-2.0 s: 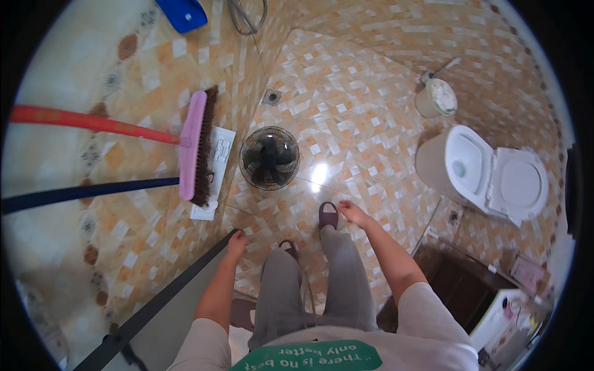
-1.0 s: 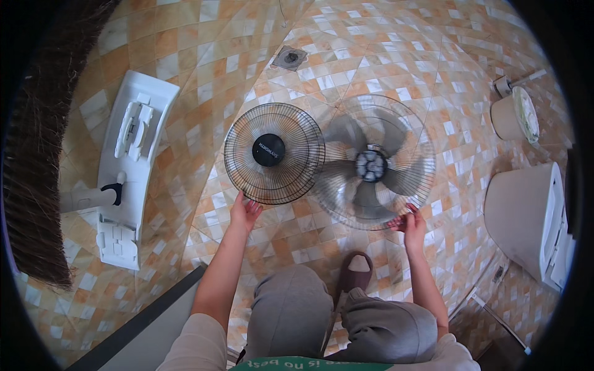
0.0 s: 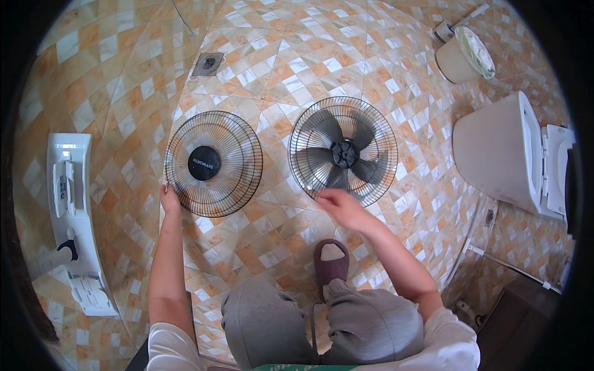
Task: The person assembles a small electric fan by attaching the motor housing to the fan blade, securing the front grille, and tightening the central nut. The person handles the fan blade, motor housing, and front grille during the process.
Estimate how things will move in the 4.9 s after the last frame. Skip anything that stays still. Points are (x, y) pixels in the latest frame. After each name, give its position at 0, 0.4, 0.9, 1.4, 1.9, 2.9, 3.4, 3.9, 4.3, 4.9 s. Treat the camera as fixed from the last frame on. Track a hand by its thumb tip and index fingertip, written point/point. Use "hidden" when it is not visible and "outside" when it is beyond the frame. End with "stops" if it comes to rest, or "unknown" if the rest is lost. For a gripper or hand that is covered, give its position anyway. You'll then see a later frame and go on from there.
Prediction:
front wire fan grille with black logo disc: (213, 163) (211, 163) (258, 168) (337, 153) (339, 152) hidden hidden hidden hidden hidden
left hand: (170, 183)/(166, 183) (170, 183)/(168, 181) (172, 185)/(172, 181) (282, 131)/(279, 139) (301, 128)/(282, 130) unknown
right hand: (318, 204)/(319, 194) (246, 154)/(259, 153) (320, 174)/(308, 174) (396, 180)/(386, 178) (381, 171)/(393, 172) unknown

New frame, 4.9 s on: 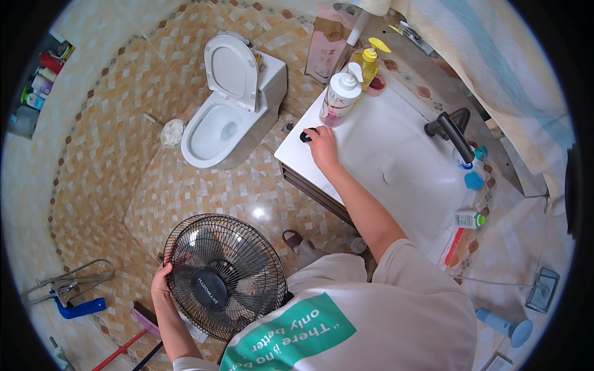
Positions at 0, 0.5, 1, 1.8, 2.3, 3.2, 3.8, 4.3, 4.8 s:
front wire fan grille with black logo disc: (220, 278) (221, 278) (227, 269) (228, 286) (231, 329) outside outside outside outside
rear wire grille with dark fan blade: (226, 275) (227, 274) (232, 264) (232, 280) (232, 323) outside outside outside outside
black plastic ring nut: (306, 136) (382, 161) (421, 112) (291, 147) hidden hidden hidden outside outside
white plastic blade cap: hidden hidden (417, 123) (311, 160) hidden hidden hidden outside outside
left hand: (169, 264)/(175, 249) (170, 259)/(176, 247) (169, 257)/(180, 235) (171, 283)/(175, 263) (191, 344)/(185, 323) outside outside outside outside
right hand: (306, 142)/(305, 130) (377, 153)/(377, 151) (421, 122)/(414, 114) (311, 130)/(302, 144) (226, 206)/(234, 202) outside outside outside outside

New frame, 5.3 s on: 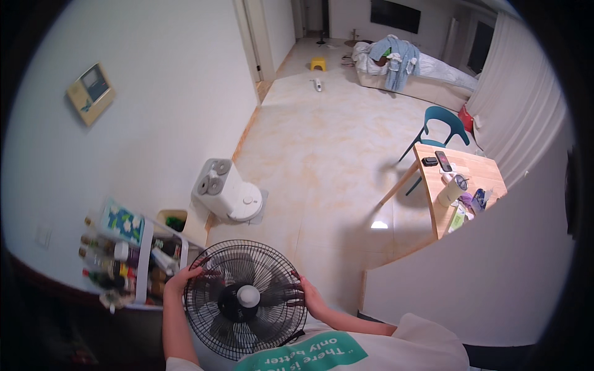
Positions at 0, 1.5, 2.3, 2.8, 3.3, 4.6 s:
front wire fan grille with black logo disc: (244, 300) (297, 69) (295, 44) (300, 35) (298, 27) (299, 22)
rear wire grille with dark fan blade: (246, 298) (297, 69) (295, 44) (300, 35) (298, 27) (299, 22)
black plastic ring nut: (230, 300) (291, 69) (292, 44) (299, 35) (297, 27) (298, 22)
white plastic blade cap: (248, 296) (299, 68) (298, 43) (304, 34) (300, 26) (298, 21)
left hand: (202, 266)/(207, 259) (279, 61)/(282, 65) (280, 41)/(280, 44) (290, 31)/(292, 35) (287, 26)/(289, 28) (290, 21)/(291, 23)
right hand: (302, 276)/(292, 272) (316, 68)/(319, 75) (309, 41)/(309, 45) (312, 33)/(313, 37) (311, 23)/(308, 27) (295, 8)/(294, 6)

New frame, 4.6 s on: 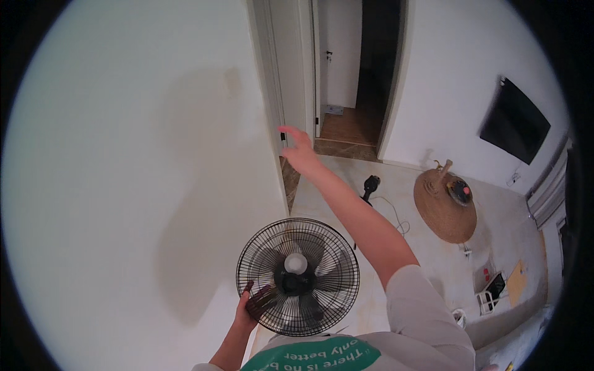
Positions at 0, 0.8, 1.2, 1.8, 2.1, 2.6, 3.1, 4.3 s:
front wire fan grille with black logo disc: (297, 277) (300, 252) (326, 255) (388, 286) (431, 321) (402, 307) (398, 301) (381, 215)
rear wire grille with dark fan blade: (298, 279) (301, 252) (327, 258) (368, 284) (411, 317) (386, 301) (377, 304) (349, 230)
black plastic ring nut: (292, 283) (298, 253) (322, 254) (388, 282) hidden hidden hidden (381, 206)
white plastic blade cap: (295, 264) (299, 238) (325, 241) (370, 252) (430, 288) (421, 278) (417, 273) hidden
yellow plastic stool: outside outside outside outside outside outside outside (384, 284)
left hand: (245, 291)/(254, 281) (254, 263)/(261, 256) (275, 258)/(283, 254) (336, 263)/(344, 265) (404, 299)/(410, 307) (388, 295)/(384, 292) (387, 287)/(386, 285) (329, 217)/(327, 219)
right hand: (286, 150)/(280, 129) (251, 128)/(247, 103) (370, 184)/(369, 164) outside outside outside outside (371, 294)/(377, 292)

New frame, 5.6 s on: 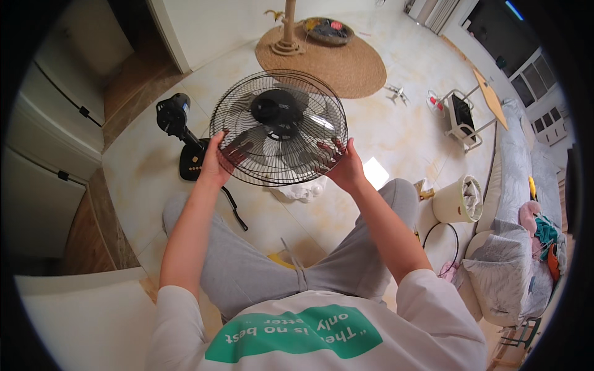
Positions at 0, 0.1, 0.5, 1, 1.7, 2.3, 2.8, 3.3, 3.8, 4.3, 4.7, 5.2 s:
front wire fan grille with black logo disc: (278, 122) (284, 117) (328, 80) (348, 143) (380, 129) stops
rear wire grille with dark fan blade: (280, 131) (286, 127) (329, 97) (342, 139) (364, 168) (366, 164) (365, 159) stops
black plastic ring nut: (266, 109) (278, 102) (329, 66) (352, 140) (386, 127) (386, 127) (386, 127) (387, 124) (366, 103) (265, 70) (238, 103) (219, 117)
black fan stand with motor housing: (186, 135) (186, 135) (186, 135) (186, 135) (185, 136) (205, 149) (210, 147) (210, 147) (210, 147) (215, 132) (212, 125) (214, 121)
left hand: (219, 131)/(232, 130) (226, 126)/(237, 125) (271, 92)/(280, 96) (323, 126)/(309, 128) (159, 124)/(163, 104) (167, 120)/(152, 134) (200, 131)/(188, 109) (254, 190)/(258, 179) (267, 178)/(270, 165) (179, 122)/(177, 114) (177, 132)/(171, 125) (196, 125)/(186, 114)
right hand: (350, 138)/(331, 138) (349, 135)/(336, 137) (391, 106)/(384, 102) (377, 167)/(372, 164) (385, 194)/(381, 193) (394, 188)/(389, 189) (388, 175)/(396, 169) (381, 131)/(387, 122) (378, 109)/(364, 103) (276, 69)/(261, 70) (240, 109)/(240, 110) (213, 124)/(219, 110)

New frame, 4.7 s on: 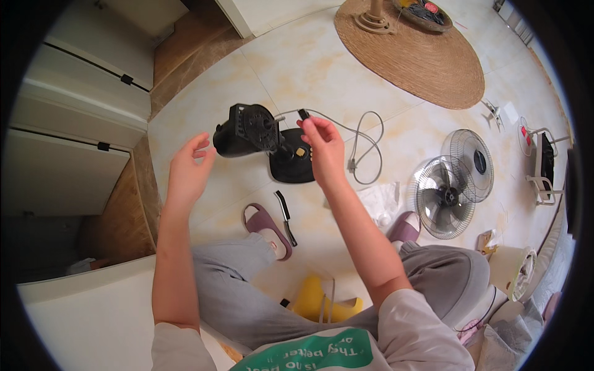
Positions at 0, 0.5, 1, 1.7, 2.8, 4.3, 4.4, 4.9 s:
black plastic ring nut: (304, 116) (277, 125) (270, 129) stops
left hand: (213, 149)/(207, 134) (241, 137)/(229, 117) (235, 131)/(229, 117) (238, 132)/(230, 118) (240, 135)/(232, 120) stops
right hand: (307, 121)/(307, 119) (268, 133)/(278, 109) (258, 139)/(261, 117) (267, 140)/(264, 113) (266, 142)/(266, 116) (262, 142)/(268, 110) stops

